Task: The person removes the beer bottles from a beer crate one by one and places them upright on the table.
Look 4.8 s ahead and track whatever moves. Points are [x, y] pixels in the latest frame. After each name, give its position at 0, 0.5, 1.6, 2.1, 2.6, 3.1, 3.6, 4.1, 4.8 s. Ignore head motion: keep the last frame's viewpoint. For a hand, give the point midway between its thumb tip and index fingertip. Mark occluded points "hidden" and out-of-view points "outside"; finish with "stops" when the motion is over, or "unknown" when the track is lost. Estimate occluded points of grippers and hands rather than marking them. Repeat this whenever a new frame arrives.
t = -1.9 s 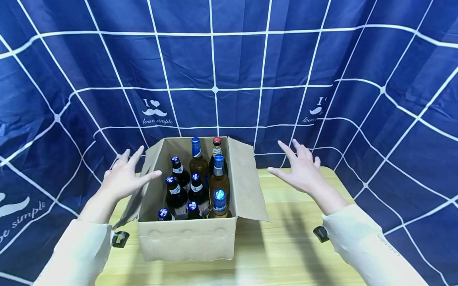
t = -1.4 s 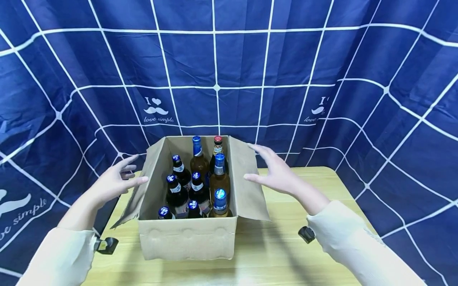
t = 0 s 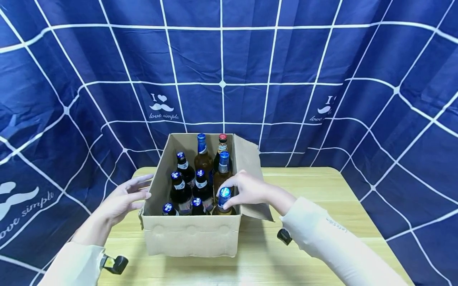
golden beer bottle with blue cap: [224, 204] [224, 197] [292, 137] [315, 163] [315, 167] [314, 170] [314, 169] [315, 164] [315, 164]
right hand: [227, 203] [226, 183] [318, 89] [335, 131] [336, 143] [335, 145] [335, 143] [337, 148] [258, 148]

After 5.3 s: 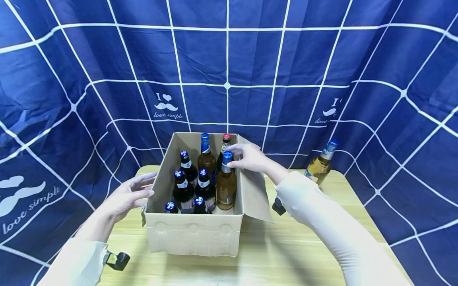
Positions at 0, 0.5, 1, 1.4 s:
golden beer bottle with blue cap: [226, 184] [225, 183] [226, 153] [247, 106]
right hand: [233, 157] [231, 158] [237, 111] [276, 41]

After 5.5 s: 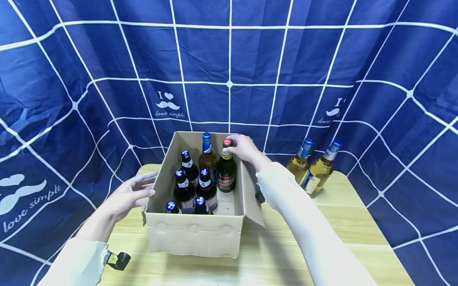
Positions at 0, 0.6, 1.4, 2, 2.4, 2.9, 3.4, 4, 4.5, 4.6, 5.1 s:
green beer bottle with red cap: [226, 168] [232, 129] [274, 141] [274, 165] [272, 168] [273, 168] [272, 156] stops
right hand: [231, 145] [249, 85] [294, 95] [289, 136] [287, 141] [287, 141] [279, 124] [224, 129] [214, 140] [213, 140] [211, 150]

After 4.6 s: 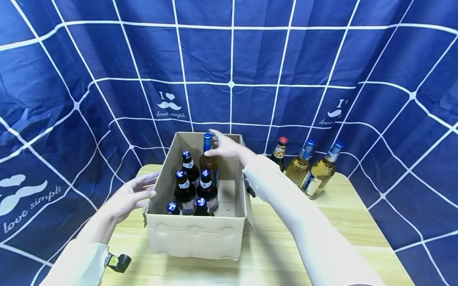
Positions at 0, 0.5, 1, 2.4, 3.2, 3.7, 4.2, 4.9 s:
golden beer bottle with teal label: [208, 160] [210, 163] [214, 157] [321, 156] [343, 198] [343, 197] stops
right hand: [214, 140] [213, 150] [219, 132] [348, 118] [369, 174] [368, 173] [365, 180] [282, 160]

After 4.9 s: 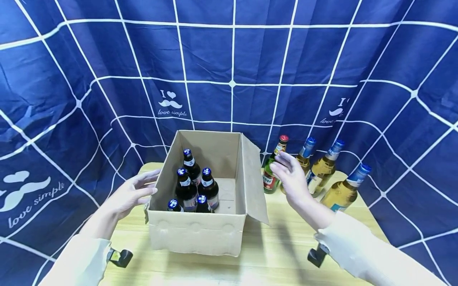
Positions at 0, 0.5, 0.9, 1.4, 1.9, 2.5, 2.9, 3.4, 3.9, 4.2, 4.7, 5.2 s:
dark beer bottle with blue cap: [203, 205] [203, 205] [203, 205] [203, 205] [203, 206] [202, 194] [203, 164] [246, 127] [289, 149] [297, 174] [300, 195] [302, 196]
right hand: [282, 159] [222, 166] [209, 190] [207, 207] [207, 208] [203, 174] [217, 132] [280, 84] [318, 115] [320, 148] [317, 175] [318, 177]

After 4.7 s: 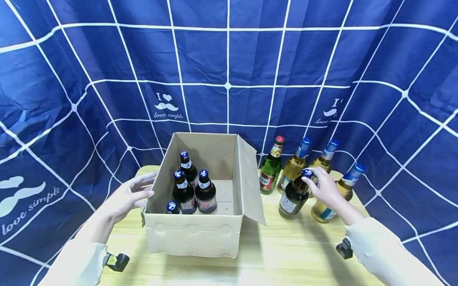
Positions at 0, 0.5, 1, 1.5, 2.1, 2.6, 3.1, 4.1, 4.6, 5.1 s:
dark beer bottle with blue cap: [296, 195] [297, 195] [298, 194] [301, 182] stops
dark beer bottle with blue cap: [173, 208] [173, 208] [173, 208] [173, 208] [173, 208] [173, 208] [173, 208] [173, 208] [175, 195] [187, 158]
right hand: [312, 175] [314, 177] [315, 174] [301, 152] [218, 140] [176, 166] [175, 202] [177, 214] [173, 179] [190, 115]

